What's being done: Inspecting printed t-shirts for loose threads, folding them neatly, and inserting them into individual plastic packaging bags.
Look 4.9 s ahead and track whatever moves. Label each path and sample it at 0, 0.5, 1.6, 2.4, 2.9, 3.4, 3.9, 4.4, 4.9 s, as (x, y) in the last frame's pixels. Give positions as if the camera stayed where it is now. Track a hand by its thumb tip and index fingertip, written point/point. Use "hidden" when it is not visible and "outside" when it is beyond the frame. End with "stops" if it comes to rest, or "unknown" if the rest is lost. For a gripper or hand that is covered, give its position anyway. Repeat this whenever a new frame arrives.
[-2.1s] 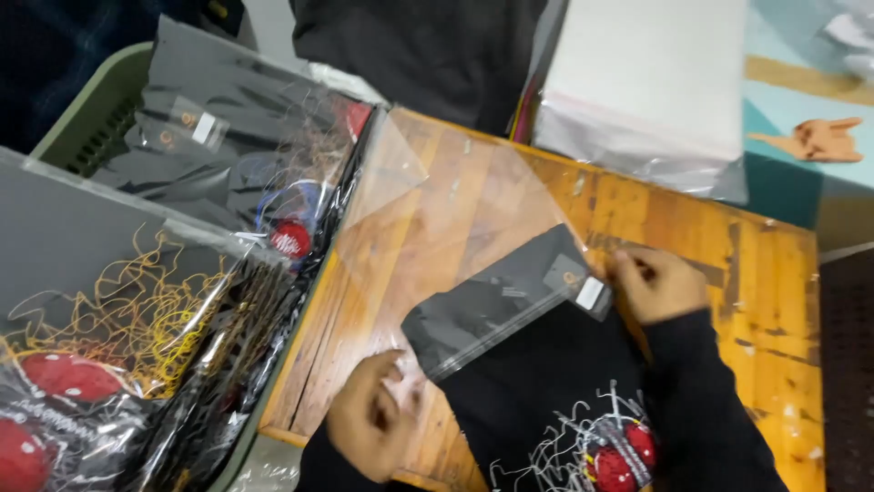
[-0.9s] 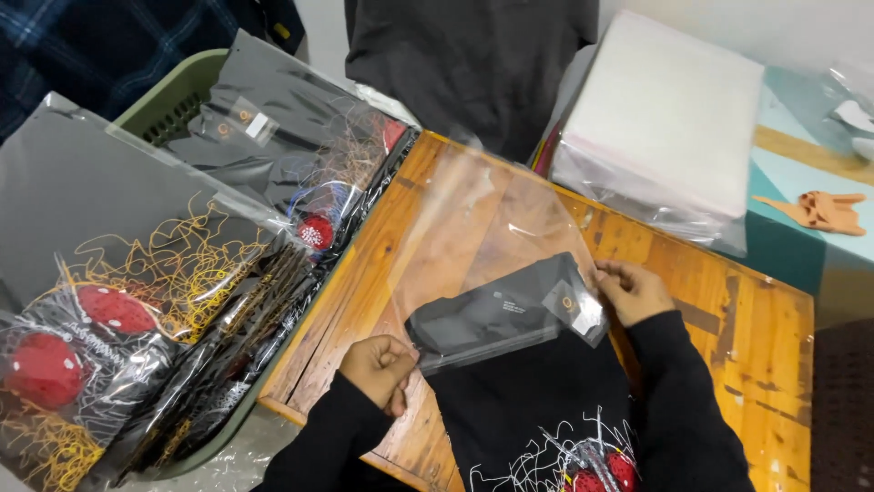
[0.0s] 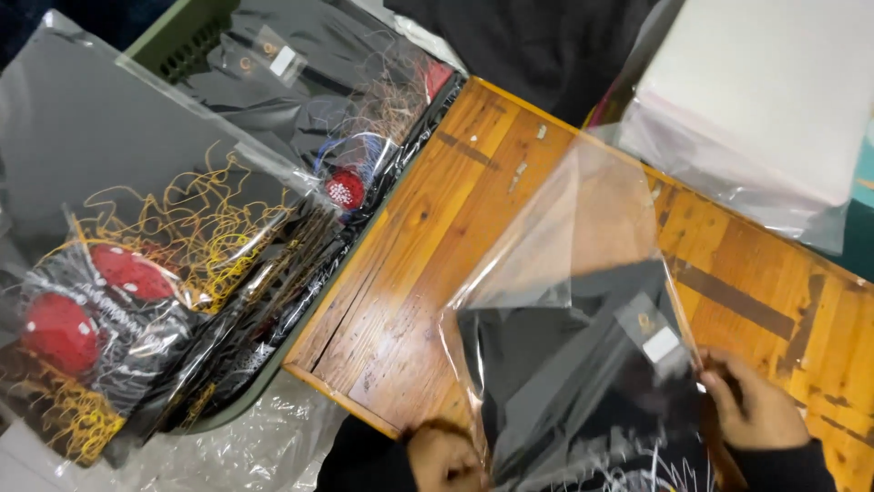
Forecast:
clear plastic packaging bag: (576, 321) (637, 350) (630, 324) (615, 309) (607, 329) (603, 343) (592, 344) (571, 332) (565, 317)
left hand: (476, 475)/(468, 475) (515, 339)/(508, 276) (560, 274)/(560, 220) (634, 448)/(634, 445) (628, 469)/(627, 458) (562, 349)/(568, 303) (477, 223)/(473, 216) (446, 248)/(440, 234) (463, 355)/(461, 368)
right hand: (712, 381)/(704, 352) (580, 467)/(573, 485) outside/(541, 470) (613, 467)/(638, 414) (592, 473)/(624, 426) outside/(603, 467) outside (729, 369)/(724, 356) (696, 311)/(697, 321)

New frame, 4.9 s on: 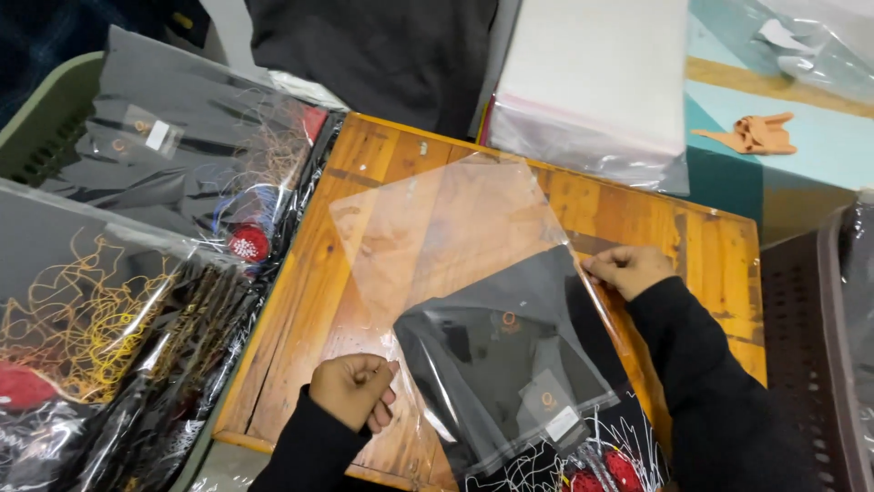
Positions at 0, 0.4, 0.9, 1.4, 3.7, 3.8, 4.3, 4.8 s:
folded black printed t-shirt: (533, 388) (533, 388) (533, 388) (533, 388) (510, 383) (509, 350) (504, 321) (501, 340)
clear plastic packaging bag: (481, 303) (470, 308) (482, 309) (481, 309) (511, 361) (510, 338) (500, 330) (499, 351)
left hand: (394, 368)/(396, 381) (401, 386)/(402, 402) (420, 431)/(403, 459) (434, 447)/(428, 457) (389, 404)/(391, 404) (390, 364)/(393, 359) (371, 393)/(363, 396) (492, 281)/(479, 225)
right hand: (590, 265)/(595, 273) (595, 279)/(598, 285) (634, 341)/(626, 344) (639, 360)/(631, 360) unknown

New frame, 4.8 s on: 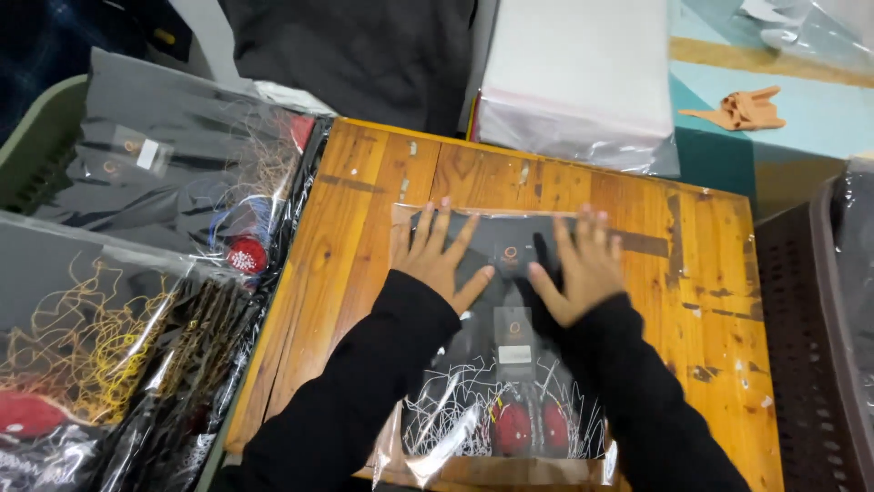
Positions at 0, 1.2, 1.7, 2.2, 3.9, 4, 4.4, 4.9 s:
folded black printed t-shirt: (505, 335) (505, 335) (505, 335) (505, 335) (518, 297) (517, 300) (510, 277) (510, 277)
clear plastic packaging bag: (503, 344) (503, 344) (503, 344) (503, 344) (539, 319) (542, 324) (520, 304) (520, 304)
left hand: (489, 274)/(473, 220) (496, 374)/(491, 307) (388, 345)/(384, 325) (409, 360)/(394, 369) (518, 230)/(513, 181) (499, 313)/(500, 250) (473, 444)/(466, 368) (476, 405)/(480, 332)
right hand: (535, 272)/(557, 218) (517, 365)/(527, 309) (560, 417)/(571, 383) (548, 426)/(559, 389) unknown

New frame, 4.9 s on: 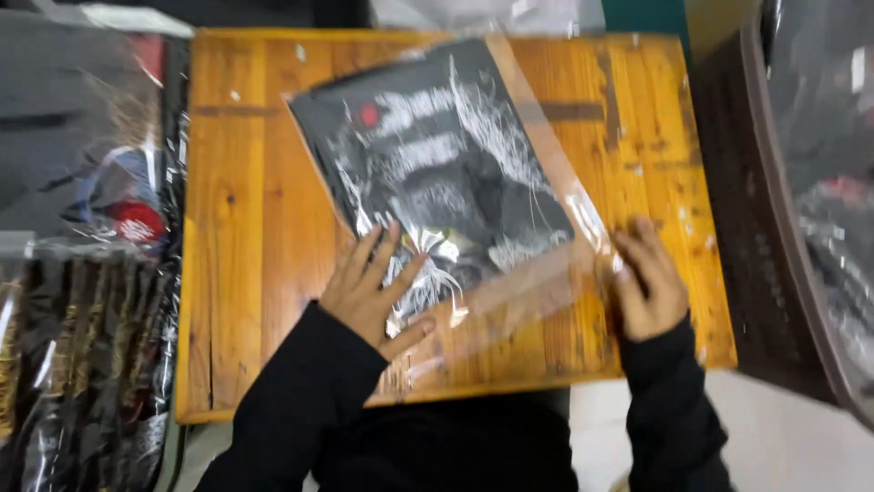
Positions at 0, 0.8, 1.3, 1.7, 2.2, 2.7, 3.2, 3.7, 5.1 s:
folded black printed t-shirt: (434, 178) (434, 178) (434, 178) (434, 178) (434, 178) (434, 178) (400, 200) (415, 196) (342, 133)
clear plastic packaging bag: (451, 198) (451, 198) (451, 198) (451, 198) (451, 198) (451, 198) (425, 221) (437, 230) (376, 158)
thin adhesive backing strip: (494, 335) (494, 335) (494, 335) (494, 335) (494, 335) (494, 335) (459, 361) (428, 385) (429, 281)
left hand: (436, 327)/(425, 252) (437, 332)/(420, 251) (436, 343)/(420, 263) (437, 344)/(423, 267) (439, 345)/(424, 267) (440, 350)/(423, 270) (391, 351)/(388, 273) (358, 398)/(353, 319) (330, 382)/(304, 316)
right hand: (616, 267)/(614, 235) (645, 273)/(623, 249) (658, 273)/(632, 254) (609, 265)/(626, 236) (608, 255)/(626, 230) (611, 253)/(628, 225) (546, 325)/(557, 269) (578, 342)/(550, 312) (354, 345)/(336, 323)

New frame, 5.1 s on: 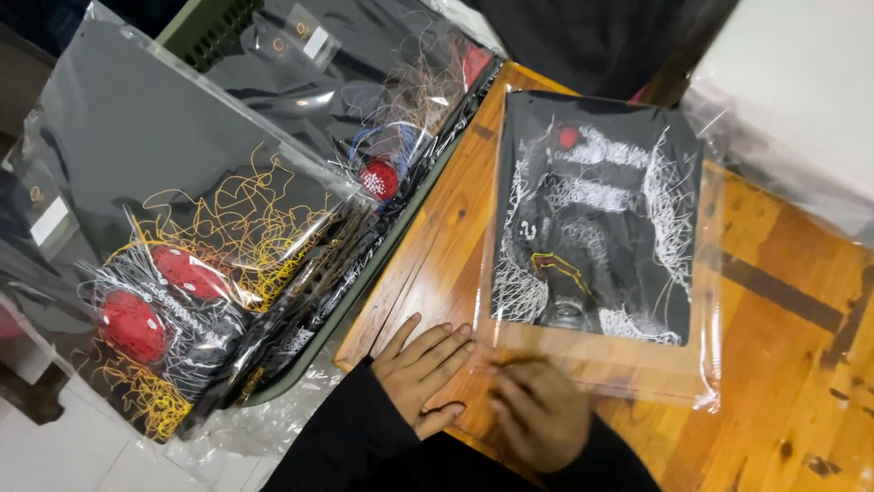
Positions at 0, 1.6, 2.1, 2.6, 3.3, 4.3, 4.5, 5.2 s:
thin adhesive backing strip: (601, 388) (595, 376) (755, 448) hidden hidden hidden hidden hidden
left hand: (460, 410)/(472, 344) (460, 401)/(471, 346) (469, 396)/(476, 344) (473, 373)/(478, 354) (456, 343)/(458, 346) (467, 344)/(469, 337) (464, 333)/(466, 333) (469, 321)/(463, 324)
right hand: (497, 394)/(497, 368) (485, 373)/(480, 357) outside/(801, 454) unknown

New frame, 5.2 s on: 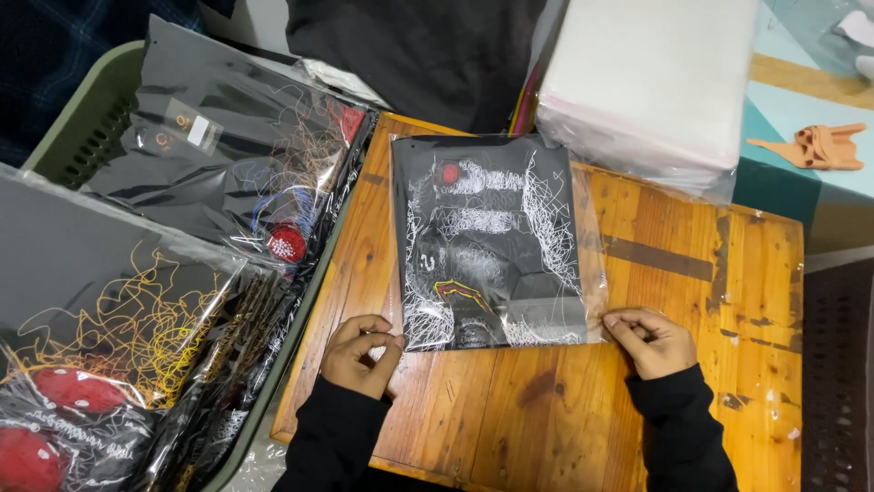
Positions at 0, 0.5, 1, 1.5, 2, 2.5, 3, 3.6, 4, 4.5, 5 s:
folded black printed t-shirt: (488, 243) (488, 243) (488, 243) (488, 243) (488, 243) (488, 243) (483, 275) (518, 297) (509, 327) (508, 313) (508, 313)
clear plastic packaging bag: (496, 243) (495, 242) (499, 240) (502, 243) (502, 243) (502, 243) (493, 275) (518, 303) (509, 335) (508, 317) (508, 317)
left hand: (400, 344)/(396, 348) (401, 342)/(392, 359) (388, 334)/(386, 333) (497, 347)/(479, 285) (388, 291)/(391, 256) (403, 313)/(388, 308) (419, 338)/(433, 332) (406, 260)/(407, 260) (469, 259)/(457, 222) (501, 256)/(485, 208) (503, 255)/(489, 202)
right hand: (610, 326)/(608, 317) (608, 320)/(610, 324) (610, 317)/(630, 311) (494, 343)/(494, 288) (635, 289)/(618, 257) (486, 365)/(495, 324) (531, 368)/(514, 330) (633, 328)/(620, 313) (572, 293)/(611, 255) (536, 265)/(560, 225) (539, 262)/(563, 226)

